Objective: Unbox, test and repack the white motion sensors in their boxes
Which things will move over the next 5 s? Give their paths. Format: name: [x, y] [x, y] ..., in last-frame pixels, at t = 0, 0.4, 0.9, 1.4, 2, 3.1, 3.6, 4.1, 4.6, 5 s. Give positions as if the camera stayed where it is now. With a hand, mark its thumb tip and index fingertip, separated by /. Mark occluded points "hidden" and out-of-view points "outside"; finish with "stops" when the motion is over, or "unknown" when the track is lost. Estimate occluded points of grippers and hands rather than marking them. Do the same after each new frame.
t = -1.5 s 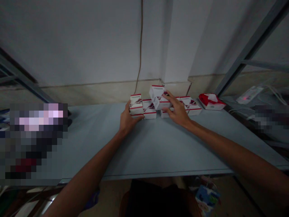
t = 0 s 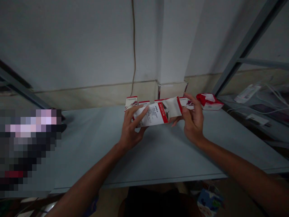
white and red product box: [153, 114] [150, 113] [149, 112] [151, 115] [153, 118] [147, 116] [153, 119] [151, 117] [134, 129] [144, 125]
white motion sensor: hidden hidden hidden hidden hidden hidden hidden hidden [173, 102] [169, 107]
clear plastic bag: hidden hidden hidden hidden hidden hidden hidden hidden [175, 101] [171, 105]
left hand: [149, 123]/[150, 108] [145, 120]/[147, 106] [142, 119]/[147, 107] [142, 120]/[150, 109] [145, 124]/[148, 108] [141, 123]/[142, 108] [144, 125]/[153, 114] [147, 126]/[150, 110] [131, 136]/[135, 127] [141, 133]/[144, 125]
right hand: [183, 110]/[181, 96] [172, 118]/[167, 117] [171, 116]/[166, 109] [166, 119]/[164, 110] [165, 123]/[165, 110] [172, 113]/[168, 109] [163, 123]/[163, 124] [173, 110]/[174, 112] [187, 96]/[189, 98] [184, 100]/[185, 103]

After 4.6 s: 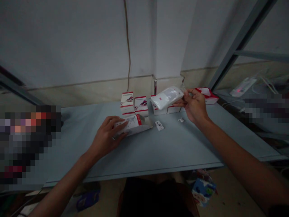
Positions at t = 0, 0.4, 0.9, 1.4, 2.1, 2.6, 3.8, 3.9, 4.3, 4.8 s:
white and red product box: [129, 125] [139, 121] [135, 124] stops
white motion sensor: [167, 98] [163, 102] [161, 114] [171, 104] [154, 110] [140, 105] [134, 108] [136, 104] [135, 106] [140, 102]
clear plastic bag: [170, 96] [166, 101] [159, 114] [133, 126] [139, 142] stops
left hand: [126, 132]/[130, 123] [136, 129]/[140, 121] [148, 106]/[144, 123] [118, 119]/[118, 131] [149, 117]/[155, 104] [132, 115]/[132, 107] [116, 99]/[124, 95] [121, 102]/[125, 92] [115, 101]/[131, 101] [134, 110]/[134, 111]
right hand: [181, 91]/[183, 93] [177, 95]/[179, 98] [174, 100]/[166, 103] [176, 94]/[171, 99] [167, 102]/[164, 105] [186, 91]/[188, 100] [220, 83]/[207, 90] [222, 83]/[210, 89] [215, 85]/[215, 85] [218, 83]/[218, 86]

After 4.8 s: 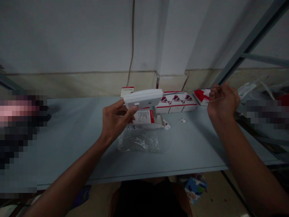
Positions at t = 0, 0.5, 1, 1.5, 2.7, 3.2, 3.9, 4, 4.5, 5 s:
white motion sensor: [143, 99] [138, 101] [151, 109] [155, 110] [184, 112] [181, 119] [172, 119] [170, 120] [166, 119] [147, 136]
clear plastic bag: [139, 142] [139, 142] [139, 142] [139, 142] [139, 142] [151, 146] [148, 135] [147, 136] [151, 129] [148, 133]
left hand: [138, 107]/[137, 107] [132, 101]/[134, 100] [148, 114]/[146, 106] [148, 119]/[149, 105] [158, 159]/[168, 129] [155, 138]/[155, 139] [149, 121]/[150, 121] [149, 121]/[150, 121] [162, 141]/[158, 113] [158, 129]/[148, 106]
right hand: [226, 85]/[227, 88] [224, 78]/[224, 88] [179, 97]/[179, 103] [169, 110]/[160, 102] [194, 116]/[182, 100] [191, 123]/[179, 107] [177, 127]/[171, 108] [174, 130]/[169, 111] [166, 127]/[168, 106] [156, 137]/[151, 126]

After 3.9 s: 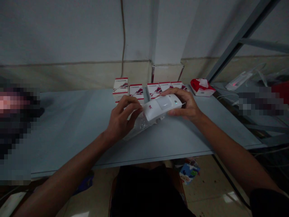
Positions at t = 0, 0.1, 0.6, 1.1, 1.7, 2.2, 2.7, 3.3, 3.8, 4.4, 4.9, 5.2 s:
white and red product box: [135, 109] [135, 109] [135, 109] [135, 109] [130, 110] [132, 113] [132, 110] [131, 109] [135, 103] [138, 106] [134, 109] [133, 104]
white motion sensor: [163, 107] [161, 108] [157, 107] [138, 124] [179, 103] [167, 103] [154, 96] hidden hidden hidden hidden hidden
clear plastic bag: [139, 124] [138, 124] [141, 116] [138, 121] [179, 99] [168, 100] [157, 93] [146, 102] hidden hidden hidden hidden
small white accessory packet: [160, 114] [160, 114] [160, 114] [160, 114] [160, 114] [160, 114] [160, 114] [160, 116] [161, 117] [170, 92] [143, 102] hidden
left hand: [141, 110]/[142, 110] [141, 110]/[142, 109] [153, 129]/[149, 101] [148, 117]/[138, 94] [144, 121]/[148, 120] [147, 125]/[149, 123] [147, 118]/[145, 108] [148, 119]/[146, 104] [143, 111]/[139, 106] [148, 119]/[145, 98] [148, 119]/[141, 97] [144, 114]/[140, 104]
right hand: [168, 115]/[162, 96] [165, 118]/[160, 99] [157, 115]/[159, 94] [148, 125]/[142, 115] [181, 86]/[179, 89] [176, 90]/[171, 89] [174, 95]/[171, 88] [151, 112]/[147, 108] [161, 120]/[158, 118] [169, 95]/[171, 89] [142, 106]/[143, 104] [162, 92]/[157, 88]

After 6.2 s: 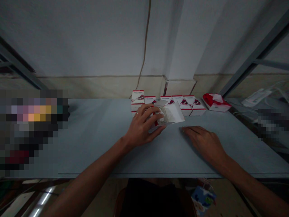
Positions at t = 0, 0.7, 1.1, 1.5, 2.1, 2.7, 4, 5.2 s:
white and red product box: [156, 117] [155, 117] [153, 115] [151, 116] [150, 115] [148, 115] [196, 96] [198, 98]
left hand: [163, 127]/[164, 117] [165, 127]/[161, 110] [163, 125]/[159, 110] [160, 123]/[157, 111] [155, 116]/[147, 98] [161, 123]/[152, 102] [150, 112]/[152, 103] [143, 110]/[136, 98]
right hand: [189, 133]/[183, 130] [160, 108]/[160, 104] [159, 112]/[161, 112] [157, 118]/[157, 119] [164, 121]/[154, 103] [157, 122]/[147, 111] [194, 96]/[201, 89] [176, 114]/[172, 109]

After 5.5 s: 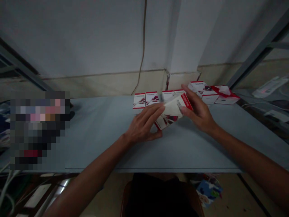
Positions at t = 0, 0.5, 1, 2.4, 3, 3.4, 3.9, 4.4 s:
cream and red product box: [172, 111] [163, 114] [160, 111] [159, 123] [164, 122] [168, 126] [170, 126] [170, 117]
left hand: [161, 130]/[164, 110] [155, 122]/[159, 104] [153, 120]/[155, 104] [161, 132]/[155, 127] [166, 134]/[157, 121] [173, 139]/[170, 127] [171, 137]/[168, 115] [168, 130]/[162, 114]
right hand: [180, 109]/[181, 87] [171, 126]/[171, 102] [173, 118]/[178, 96] [167, 135]/[168, 124] [176, 128]/[177, 132] [177, 124]/[171, 119] [180, 122]/[176, 122] unknown

